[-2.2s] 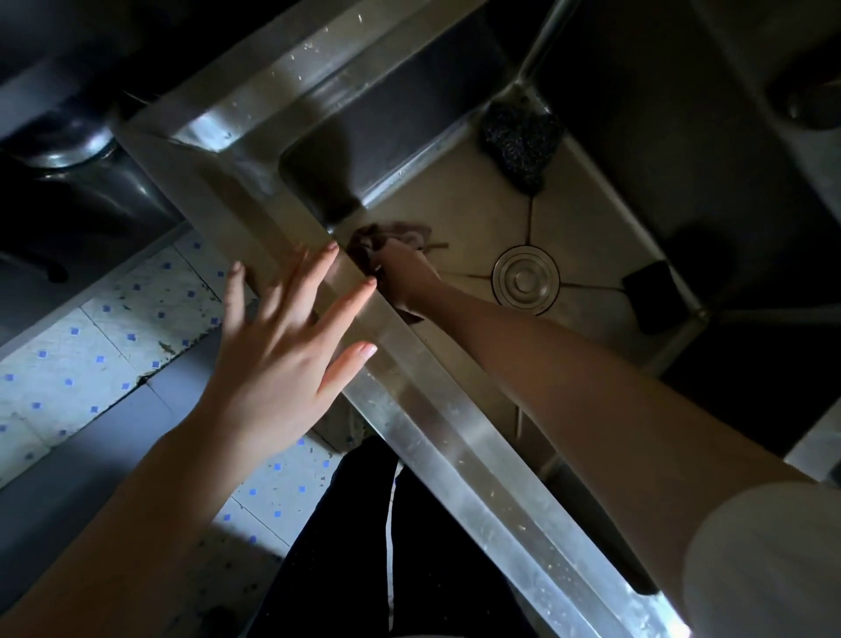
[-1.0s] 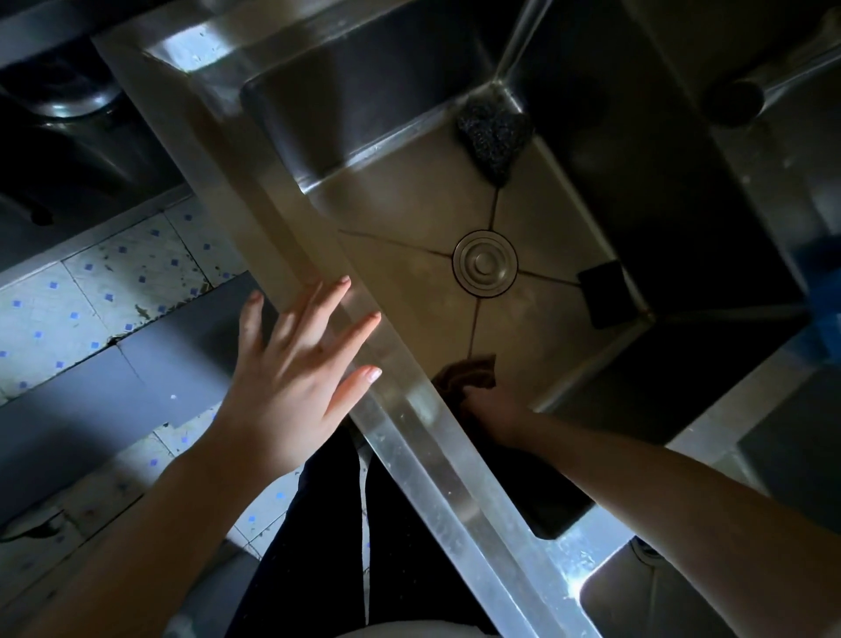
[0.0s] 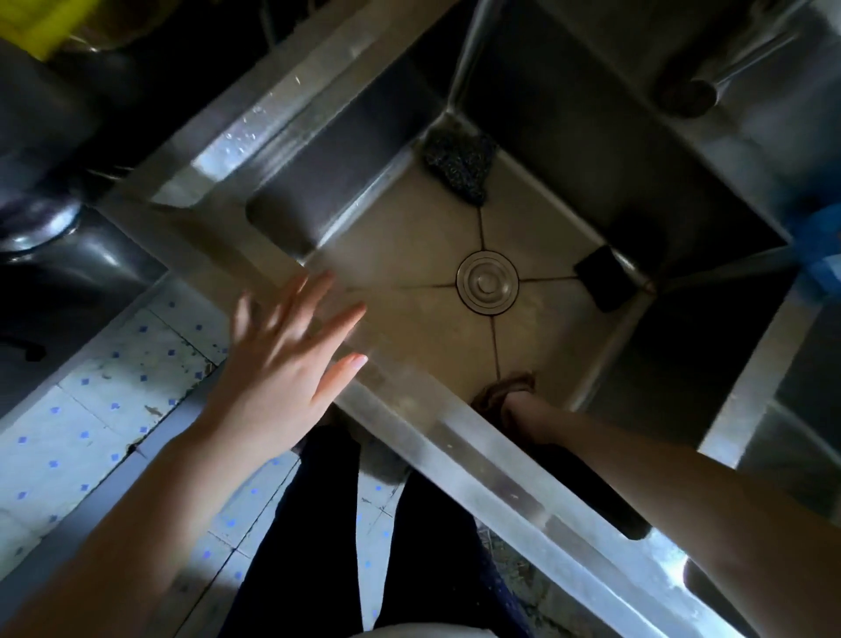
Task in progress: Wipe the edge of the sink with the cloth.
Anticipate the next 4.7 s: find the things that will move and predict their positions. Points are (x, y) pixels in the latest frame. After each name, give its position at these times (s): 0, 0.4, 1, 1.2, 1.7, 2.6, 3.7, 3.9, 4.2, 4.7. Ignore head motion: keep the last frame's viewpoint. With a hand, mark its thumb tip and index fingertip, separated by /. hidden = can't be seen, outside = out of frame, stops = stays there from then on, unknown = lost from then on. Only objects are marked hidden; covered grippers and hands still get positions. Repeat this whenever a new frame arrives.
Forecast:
brown cloth: (502, 395) (449, 360) (341, 252) (348, 223) (378, 211) (546, 217) (569, 220) (599, 194) (656, 169) (560, 120)
left hand: (360, 346)/(347, 310) (285, 276)/(282, 243) (283, 187)/(286, 160) (293, 161)/(298, 141) (349, 130)/(352, 110) (510, 114)/(503, 100) (572, 52)/(577, 29) (571, 55)/(578, 30) (575, 54)/(579, 28) (578, 41)/(581, 27)
right hand: (506, 413)/(503, 409) (456, 389)/(452, 391) (341, 290)/(334, 290) (349, 254)/(347, 245) (367, 258)/(367, 245) (538, 246)/(543, 232) (588, 227)/(592, 223) (618, 203)/(625, 196) (680, 176)/(682, 171) (576, 123)/(589, 115)

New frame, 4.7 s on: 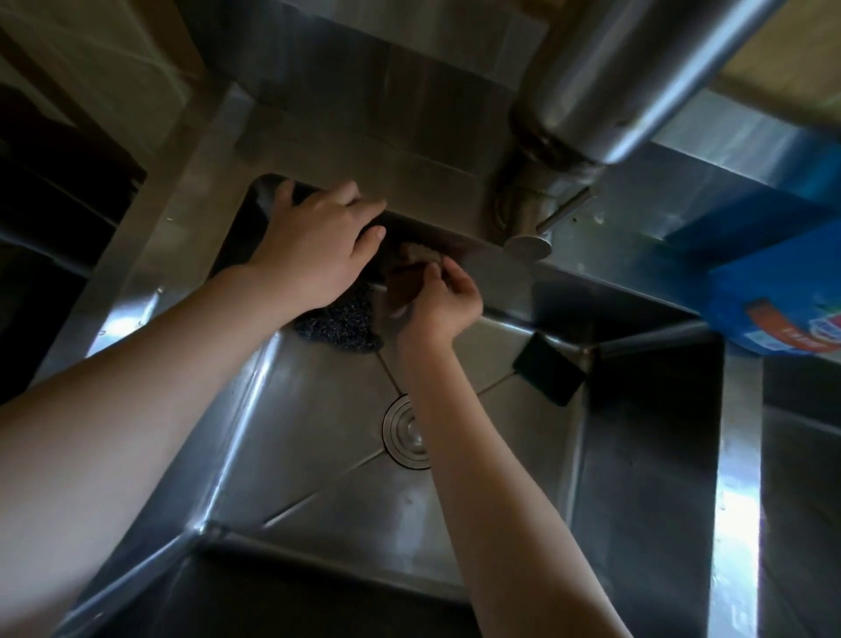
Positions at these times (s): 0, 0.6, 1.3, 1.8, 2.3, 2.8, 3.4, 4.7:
brown cloth: (409, 274) (513, 312) (481, 338) (392, 345) (476, 340) (419, 383) (457, 363) (336, 508)
left hand: (379, 222)/(380, 194) (380, 221)/(378, 197) (380, 218)/(380, 193) (381, 221)/(380, 194) (380, 219)/(380, 194) (380, 222)/(379, 193) (383, 221)/(382, 193) (217, 388)/(223, 329)
right hand: (427, 269)/(435, 259) (530, 314)/(536, 303) (505, 342)/(507, 329) (394, 374)/(389, 358) (494, 352)/(493, 338) (425, 406)/(425, 393) (470, 374)/(471, 362) (369, 537)/(352, 512)

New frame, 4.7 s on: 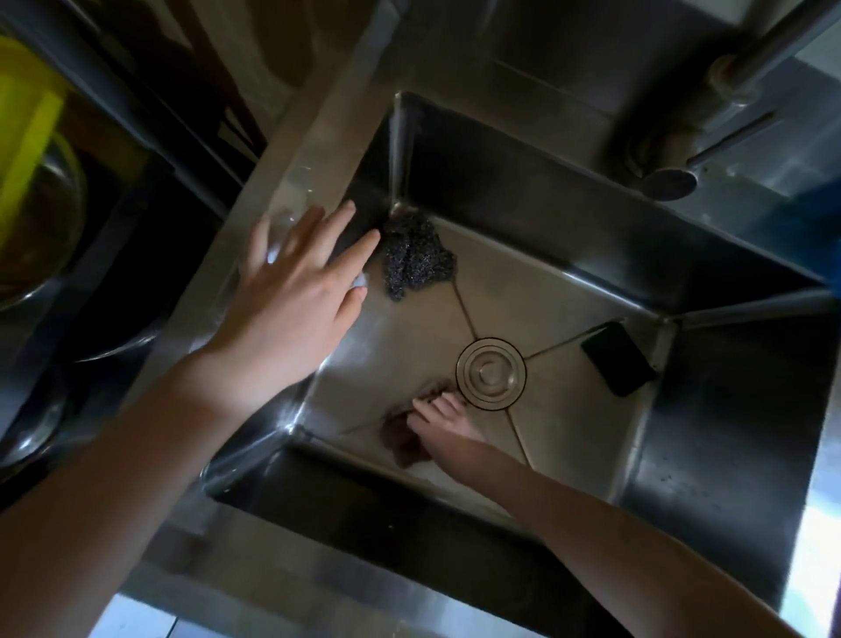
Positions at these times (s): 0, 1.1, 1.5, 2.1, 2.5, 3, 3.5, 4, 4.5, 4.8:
brown cloth: (409, 431) (497, 445) (529, 393) (581, 464) (546, 519) (397, 465) (412, 474) (409, 466) (304, 401) (338, 445)
left hand: (357, 284)/(362, 233) (341, 555)/(347, 504) (355, 603)/(358, 554) (393, 604)/(387, 578) (393, 590)/(382, 578) (345, 603)/(337, 555) (317, 598)/(303, 548) (257, 591)/(249, 533) (254, 598)/(248, 541) (253, 600)/(250, 542)
right hand: (438, 461)/(424, 437) (512, 450)/(500, 431) (543, 396)/(538, 382) (607, 459)/(595, 454) (557, 521)/(542, 515) (406, 463)/(396, 453) (428, 487)/(414, 472) (421, 481)/(403, 463) (316, 431)/(312, 425) (348, 464)/(340, 456)

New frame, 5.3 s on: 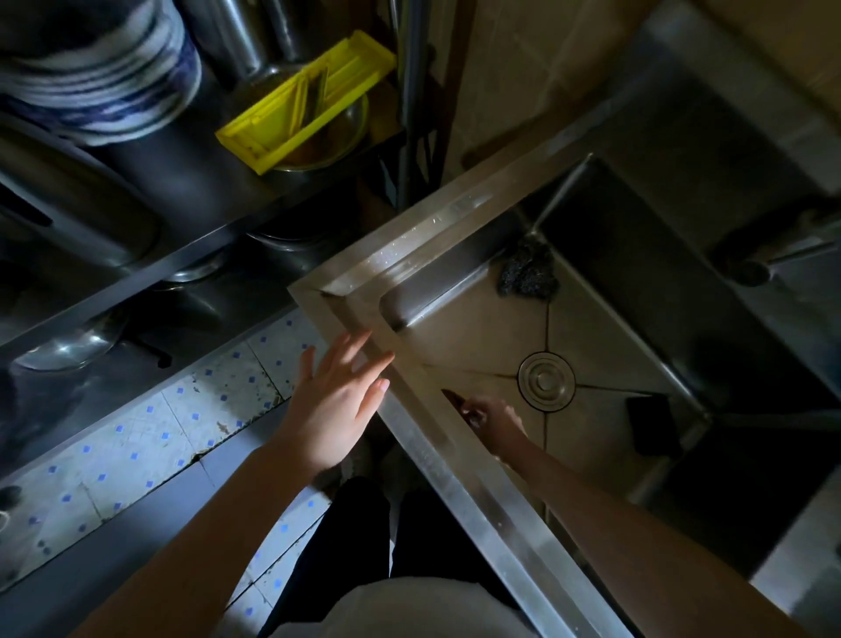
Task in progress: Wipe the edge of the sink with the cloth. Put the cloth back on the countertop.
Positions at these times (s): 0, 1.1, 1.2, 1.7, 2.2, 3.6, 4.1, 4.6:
brown cloth: (463, 409) (517, 450) (528, 431) (576, 333) (480, 131) outside outside outside
left hand: (378, 381)/(385, 356) (388, 348)/(404, 313) (390, 338)/(406, 301) (337, 257)/(353, 207) (135, 108)/(147, 28) outside outside outside
right hand: (465, 423)/(459, 411) (531, 461)/(527, 438) (540, 442)/(536, 418) (584, 305)/(566, 292) (499, 103)/(470, 75) outside outside outside

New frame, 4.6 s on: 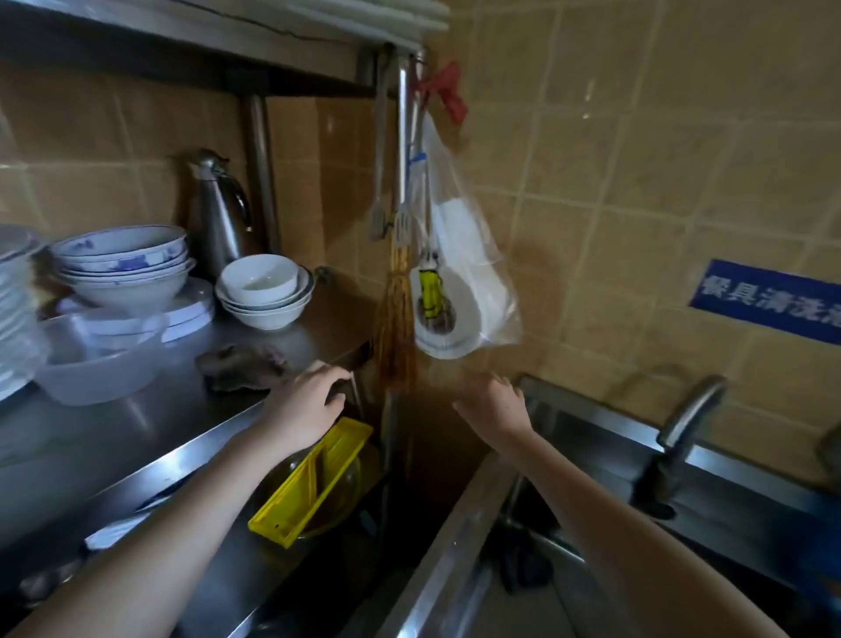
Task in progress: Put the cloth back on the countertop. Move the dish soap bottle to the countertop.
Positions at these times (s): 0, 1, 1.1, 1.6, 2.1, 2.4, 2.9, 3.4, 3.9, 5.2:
left hand: (343, 390)/(351, 371) (595, 473)/(604, 459) (619, 483)/(629, 468) (756, 534)/(762, 518) (814, 553)/(814, 528) (826, 554)/(815, 517) outside/(837, 515) outside outside (397, 509)/(365, 388)
right hand: (457, 402)/(452, 389) (775, 574)/(764, 547) (803, 593)/(795, 566) outside outside outside outside outside outside (460, 533)/(452, 422)

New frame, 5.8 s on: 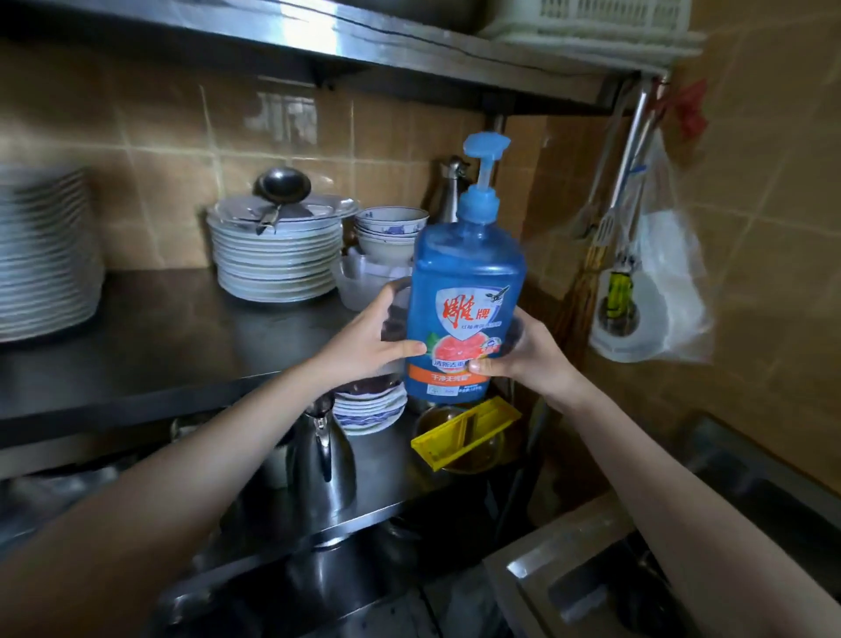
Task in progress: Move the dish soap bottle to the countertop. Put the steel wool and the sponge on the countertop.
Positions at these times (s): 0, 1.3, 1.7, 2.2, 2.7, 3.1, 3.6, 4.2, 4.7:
left hand: (425, 349)/(420, 283) (332, 301)/(317, 263) (321, 301)/(300, 260) (322, 355)/(318, 332) (411, 440)/(415, 419) (528, 501)/(534, 483) (630, 555)/(633, 544) (660, 575)/(660, 564) (657, 603)/(654, 583)
right hand: (470, 369)/(472, 315) (354, 312)/(358, 276) (370, 317)/(381, 282) (410, 361)/(416, 327) (510, 462)/(509, 421) (663, 590)/(660, 542) outside outside outside

